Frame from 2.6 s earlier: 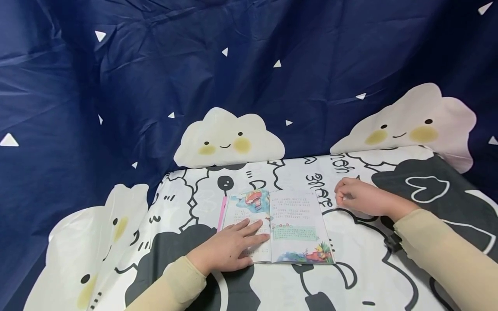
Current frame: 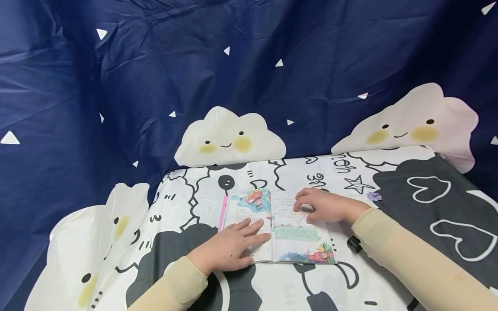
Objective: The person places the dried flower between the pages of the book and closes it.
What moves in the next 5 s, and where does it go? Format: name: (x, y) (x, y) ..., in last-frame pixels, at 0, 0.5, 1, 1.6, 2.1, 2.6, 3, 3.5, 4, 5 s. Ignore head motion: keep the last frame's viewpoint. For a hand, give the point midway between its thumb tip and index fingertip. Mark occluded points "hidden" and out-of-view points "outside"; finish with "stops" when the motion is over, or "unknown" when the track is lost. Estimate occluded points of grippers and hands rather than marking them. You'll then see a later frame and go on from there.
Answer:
right hand: (307, 216) (316, 205) (318, 199) (318, 195) (322, 193) (319, 193) (317, 186) (308, 197) (304, 202) (307, 202)

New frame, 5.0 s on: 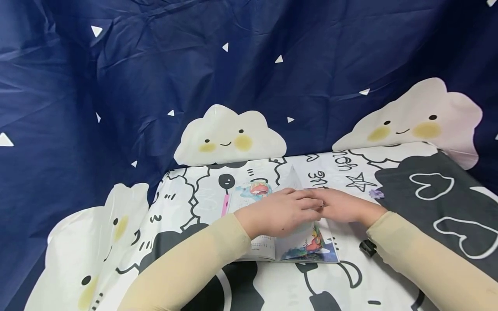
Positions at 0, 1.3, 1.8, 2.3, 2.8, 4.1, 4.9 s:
left hand: (320, 217) (265, 242) (255, 249) (254, 249) (265, 250) (267, 252) unknown
right hand: (308, 201) (314, 226) (315, 224) (315, 225) (315, 224) (331, 211) (368, 195)

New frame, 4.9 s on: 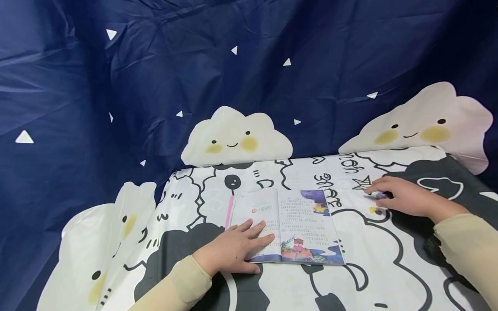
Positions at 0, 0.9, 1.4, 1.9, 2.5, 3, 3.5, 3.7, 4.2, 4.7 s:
yellow dried flower: (375, 211) (375, 211) (373, 209) (365, 210) (338, 213) (317, 218) (312, 218) stops
right hand: (374, 198) (378, 208) (380, 209) (371, 208) (342, 211) (322, 216) (318, 215) (317, 216) (320, 210) (325, 202)

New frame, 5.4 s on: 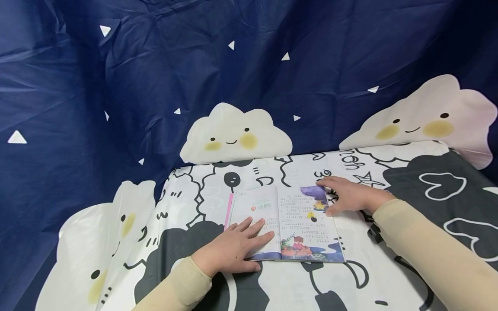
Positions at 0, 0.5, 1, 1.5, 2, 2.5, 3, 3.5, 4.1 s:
right hand: (325, 198) (328, 200) (328, 200) (331, 203) (330, 201) (329, 202) (326, 192) (307, 195) (294, 216)

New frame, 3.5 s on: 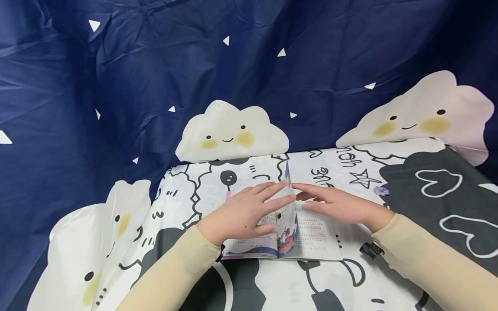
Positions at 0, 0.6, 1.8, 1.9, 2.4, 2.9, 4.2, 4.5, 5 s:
left hand: (292, 215) (278, 229) (271, 239) stops
right hand: (303, 194) (290, 215) (309, 218) (313, 217) (327, 211) (361, 190) (383, 191) (387, 192) (391, 192)

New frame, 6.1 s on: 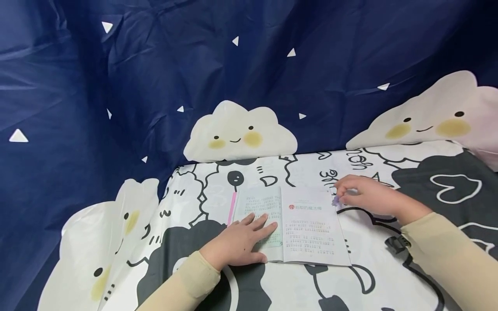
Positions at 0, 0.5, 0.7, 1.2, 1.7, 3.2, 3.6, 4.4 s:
purple dried flower: (338, 201) (309, 215) (304, 218) stops
right hand: (346, 199) (318, 212) (314, 213) (312, 215) (311, 215) (328, 208) stops

